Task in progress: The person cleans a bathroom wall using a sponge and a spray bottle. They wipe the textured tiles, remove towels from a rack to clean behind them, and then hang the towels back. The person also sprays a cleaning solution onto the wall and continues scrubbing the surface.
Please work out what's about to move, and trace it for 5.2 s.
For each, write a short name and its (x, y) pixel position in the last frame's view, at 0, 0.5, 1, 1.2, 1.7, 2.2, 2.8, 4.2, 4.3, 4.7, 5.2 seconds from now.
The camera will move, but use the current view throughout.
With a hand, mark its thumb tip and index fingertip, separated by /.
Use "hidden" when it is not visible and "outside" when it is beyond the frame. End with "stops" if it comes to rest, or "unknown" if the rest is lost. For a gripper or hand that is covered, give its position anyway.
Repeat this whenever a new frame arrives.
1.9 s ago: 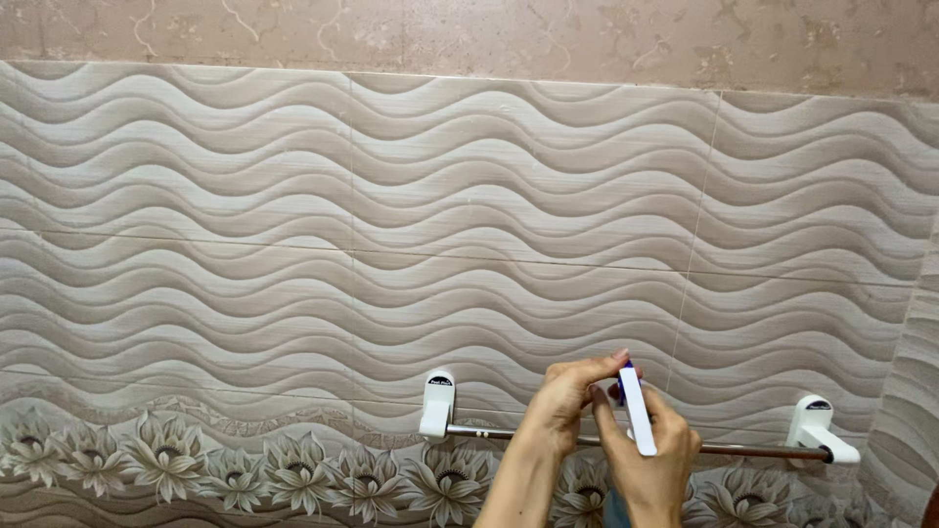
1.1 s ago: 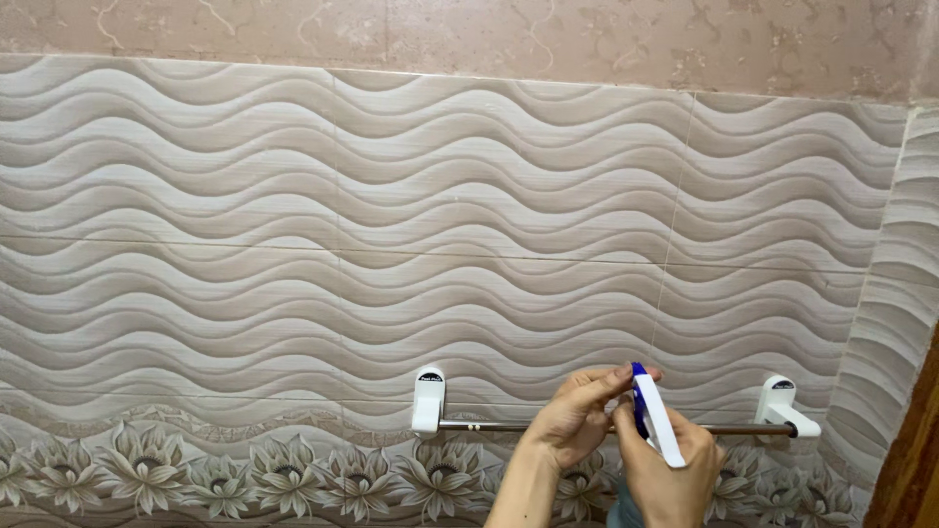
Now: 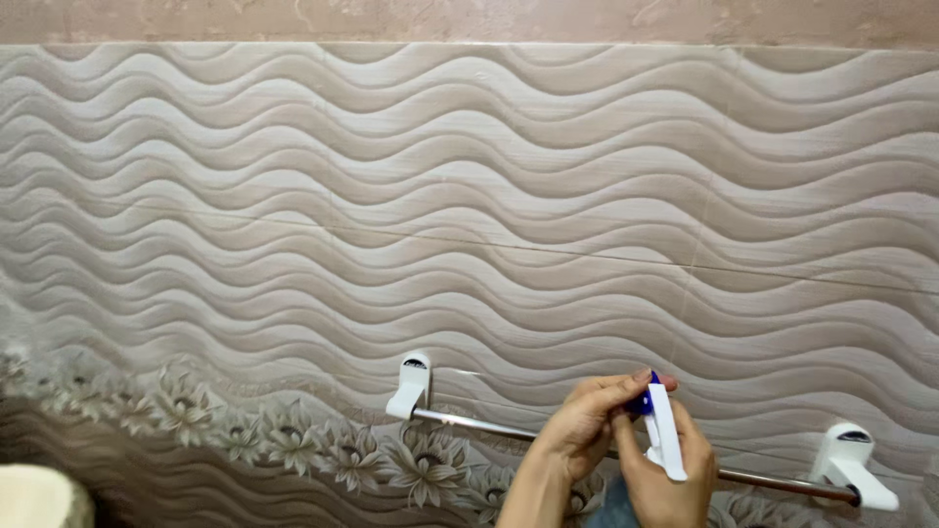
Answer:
blue spray bottle with white trigger head: (640, 463) (544, 467) outside outside outside outside outside outside outside outside outside
left hand: (642, 376)/(666, 387) (552, 509)/(529, 400) outside/(431, 464) outside/(364, 523) outside outside outside outside outside outside outside
right hand: (620, 415)/(641, 401) (537, 387)/(537, 400) (414, 478)/(438, 453) outside/(382, 497) outside outside outside outside outside outside outside

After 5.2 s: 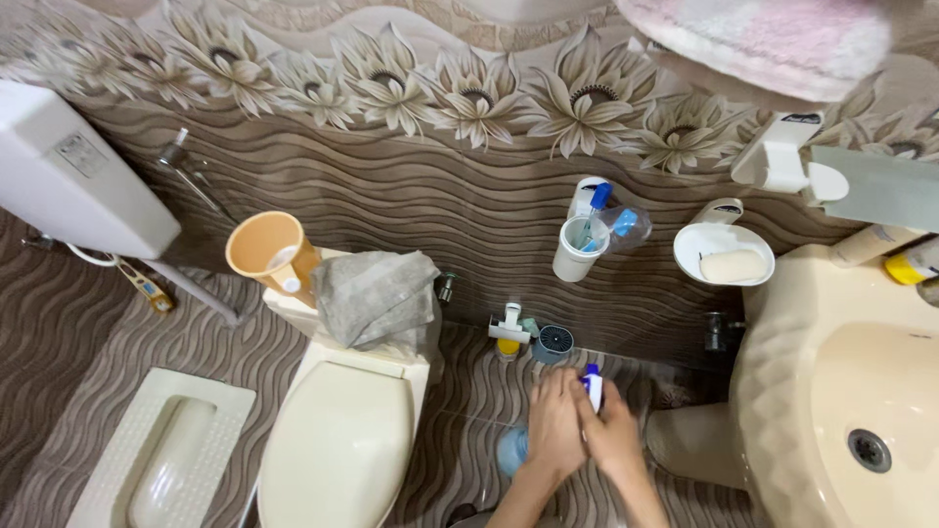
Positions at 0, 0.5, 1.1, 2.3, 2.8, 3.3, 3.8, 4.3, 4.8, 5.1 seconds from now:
blue spray bottle with white trigger head: (543, 428) (574, 387) (558, 321) (567, 337) stops
orange plastic mug: (274, 255) (274, 255) (274, 255) (274, 255) (274, 255) (299, 255) (296, 265) (375, 309) (602, 405) (795, 458)
left hand: (589, 417)/(576, 375) (587, 416)/(579, 356) (574, 364)/(563, 319) (520, 368)/(512, 322) (415, 354)/(397, 313) (314, 310)/(288, 284) (286, 301)/(278, 295) (353, 343)/(324, 332) (568, 448)/(549, 397) (761, 493)/(741, 415)
right hand: (582, 384)/(587, 388) (596, 397)/(593, 378) (579, 329)/(575, 319) (518, 327)/(514, 322) (403, 318)/(401, 310) (314, 284)/(327, 279) (310, 292)/(315, 299) (396, 359)/(396, 371) (606, 499)/(601, 504) outside

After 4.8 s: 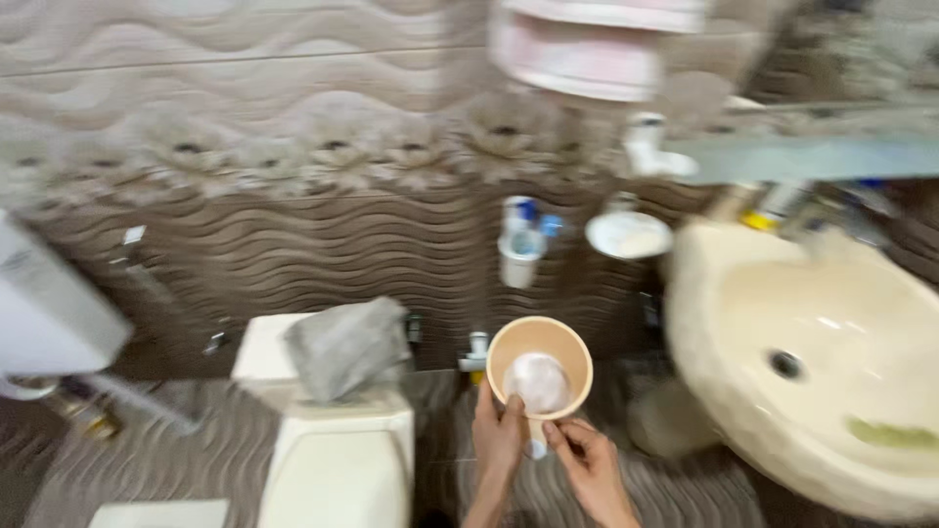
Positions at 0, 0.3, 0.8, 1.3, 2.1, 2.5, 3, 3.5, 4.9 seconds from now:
orange plastic mug: (538, 371) (668, 367) (808, 308) (807, 337) (809, 362) (805, 367) (790, 360) (783, 347) hidden
green scouring sponge: (892, 434) (892, 434) (892, 434) (839, 400) (773, 358) (766, 363) (768, 346) (793, 343) outside
left hand: (515, 400)/(497, 371) (636, 388)/(618, 344) (770, 324)/(752, 274) (768, 339)/(771, 292) (774, 361)/(774, 315) (774, 362)/(773, 318) (762, 358)/(757, 321) (791, 325)/(761, 301) outside
right hand: (550, 432)/(550, 441) (700, 447)/(694, 446) (813, 403)/(823, 395) (826, 418)/(822, 420) (756, 371)/(757, 368) (757, 374)/(753, 356) (758, 353)/(763, 356) (807, 340)/(795, 335) outside

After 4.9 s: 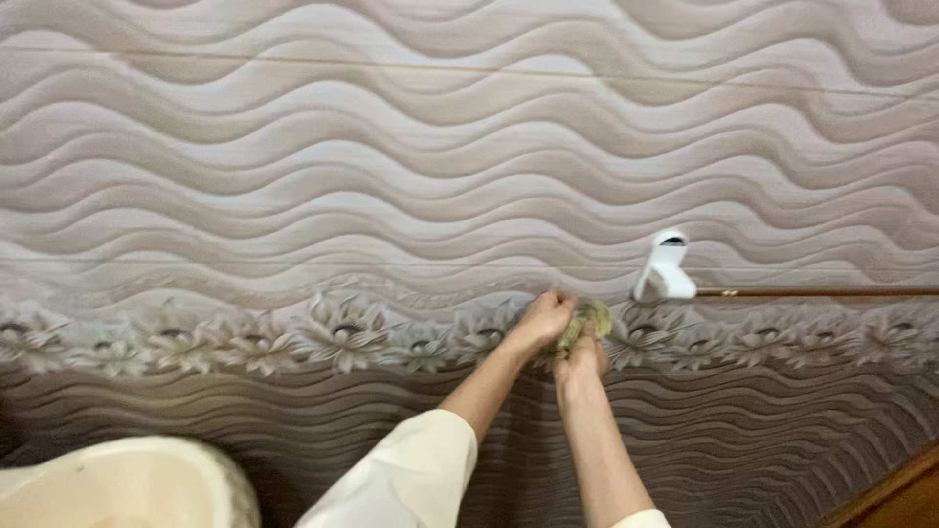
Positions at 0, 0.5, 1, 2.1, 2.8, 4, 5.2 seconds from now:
green scouring sponge: (585, 326) (595, 304) (611, 313) (832, 254) (888, 30) (693, 85) (745, 36)
left hand: (570, 300)/(567, 300) (559, 308)/(564, 289) (542, 329)/(574, 301) (695, 319)/(730, 287) (779, 295)/(820, 261) (696, 173)/(700, 65) (779, 162)/(818, 35)
right hand: (588, 326)/(582, 324) (565, 285)/(623, 306) (560, 288)/(628, 304) (836, 204)/(835, 223) (803, 107)/(853, 21) (673, 153)/(652, 97) (745, 113)/(744, 38)

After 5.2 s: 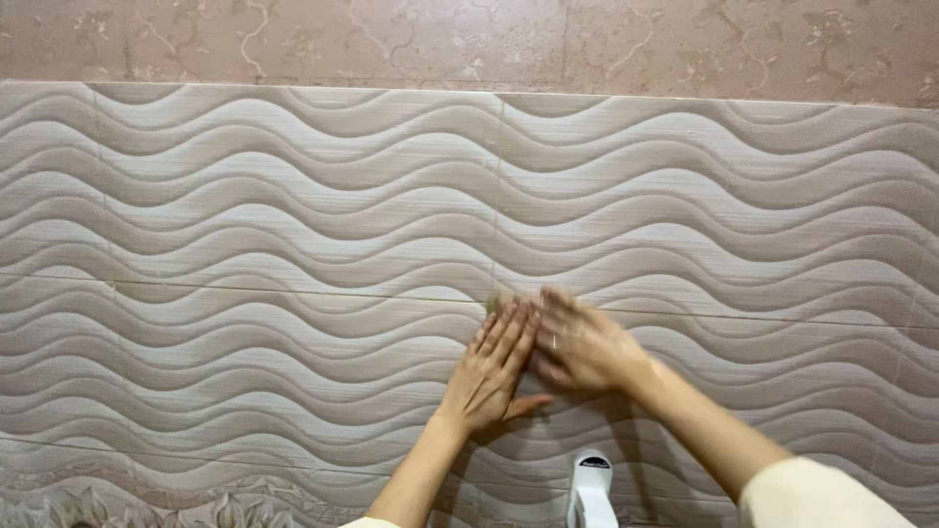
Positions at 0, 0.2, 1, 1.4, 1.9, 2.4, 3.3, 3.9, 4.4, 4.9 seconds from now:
green scouring sponge: (514, 312) (585, 239) (661, 300) (714, 229) (652, 249) (605, 270) (564, 278) (692, 214) (754, 138) (617, 219)
left hand: (555, 399)/(533, 314) (560, 389)/(542, 306) (603, 387)/(593, 297) (617, 415)/(625, 328) (601, 407)/(643, 342) (607, 407)/(641, 338) (654, 388)/(692, 350) (632, 354)/(644, 286) (654, 313)/(621, 231) (693, 323)/(741, 274)
right hand: (532, 362)/(515, 313) (582, 302)/(574, 242) (644, 375)/(647, 294) (688, 300)/(697, 219) (660, 301)/(642, 243) (622, 320)/(599, 271) (576, 326)/(549, 290) (676, 292)/(678, 219) (669, 195)/(731, 127) (627, 280)/(609, 227)

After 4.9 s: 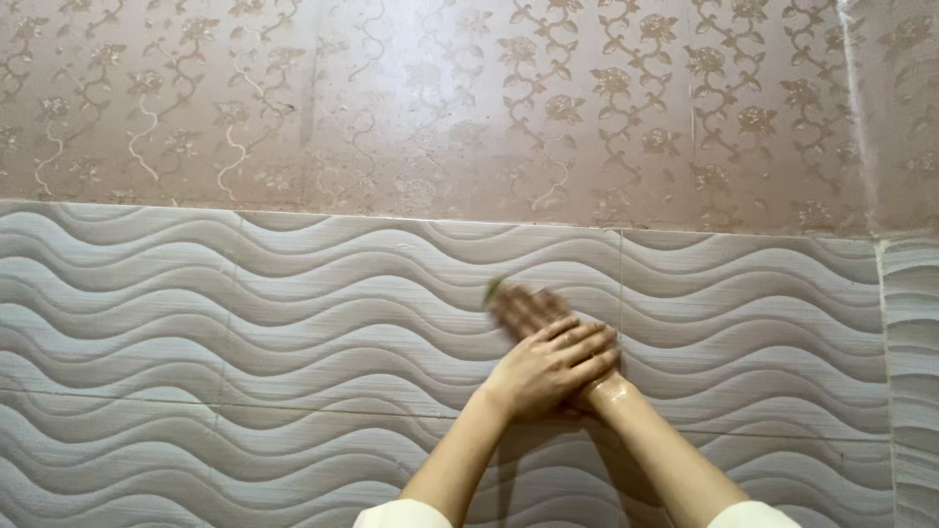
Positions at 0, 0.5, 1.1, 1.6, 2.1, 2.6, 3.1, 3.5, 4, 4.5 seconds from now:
green scouring sponge: (509, 298) (624, 253) (472, 250) (397, 331) (492, 328) (376, 364) (495, 377) (600, 388) (565, 430) (560, 502)
left hand: (582, 399)/(617, 350) (581, 355)/(602, 304) (467, 367)/(468, 300) (505, 450)/(519, 398) (552, 473)/(572, 411) (457, 470)/(477, 409) (454, 488)/(460, 387) (472, 501)/(477, 401) outside/(497, 457) outside
right hand: (522, 356)/(501, 304) (562, 289)/(617, 247) (415, 304)/(460, 243) (397, 396)/(377, 339) (471, 395)/(472, 331) (381, 402)/(358, 356) (442, 447)/(466, 397) (549, 406)/(600, 376) (517, 457)/(570, 428) outside

